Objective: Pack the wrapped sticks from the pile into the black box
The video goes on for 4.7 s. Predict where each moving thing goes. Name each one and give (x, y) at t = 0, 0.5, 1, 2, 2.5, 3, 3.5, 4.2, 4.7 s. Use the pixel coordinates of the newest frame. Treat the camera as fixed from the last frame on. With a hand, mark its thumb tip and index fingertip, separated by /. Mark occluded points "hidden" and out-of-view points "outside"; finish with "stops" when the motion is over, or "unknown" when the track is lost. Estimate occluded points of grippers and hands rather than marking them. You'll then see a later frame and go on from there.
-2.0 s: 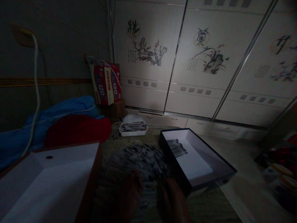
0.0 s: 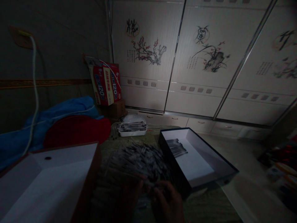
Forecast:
plastic-wrapped stick: (145, 181) (142, 179) (143, 180) (143, 181) (142, 181) (147, 180) (167, 168) (163, 175) (145, 190)
right hand: (155, 187)/(154, 187) (156, 191)/(154, 187) (156, 192)/(151, 193) (156, 194)/(154, 188) (155, 195)/(153, 189) (155, 195)/(154, 179) (171, 184)/(167, 179) (167, 188)/(163, 182) (151, 198)/(147, 194)

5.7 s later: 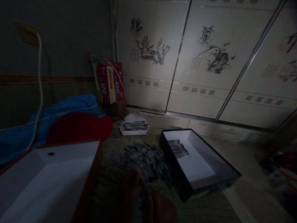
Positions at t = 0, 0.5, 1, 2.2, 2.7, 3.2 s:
plastic-wrapped stick: (144, 185) (143, 183) (172, 159) (176, 147) (176, 148) hidden

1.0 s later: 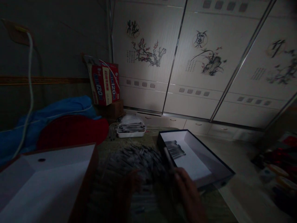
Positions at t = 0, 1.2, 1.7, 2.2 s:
plastic-wrapped stick: (169, 160) (173, 148) (173, 149) hidden
left hand: (132, 176)/(137, 173) (131, 181)/(135, 179) stops
right hand: (176, 177)/(171, 172) (176, 159)/(175, 154) (174, 159)/(173, 154) unknown

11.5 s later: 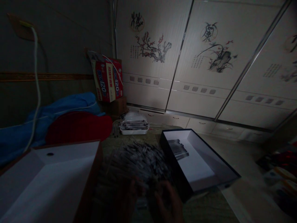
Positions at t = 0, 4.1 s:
plastic-wrapped stick: (144, 185) (148, 192)
left hand: (133, 180)/(135, 182) (147, 194)/(146, 192)

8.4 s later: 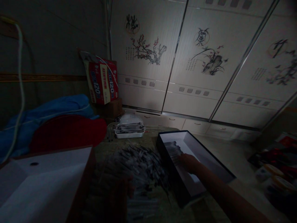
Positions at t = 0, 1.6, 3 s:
plastic-wrapped stick: (179, 159) (183, 167) (183, 167)
plastic-wrapped stick: hidden (142, 187) (144, 195)
left hand: (125, 178)/(131, 179) (143, 185)/(143, 185) unknown
right hand: (178, 162)/(178, 158) (152, 198)/(150, 199) (153, 204)/(148, 199)

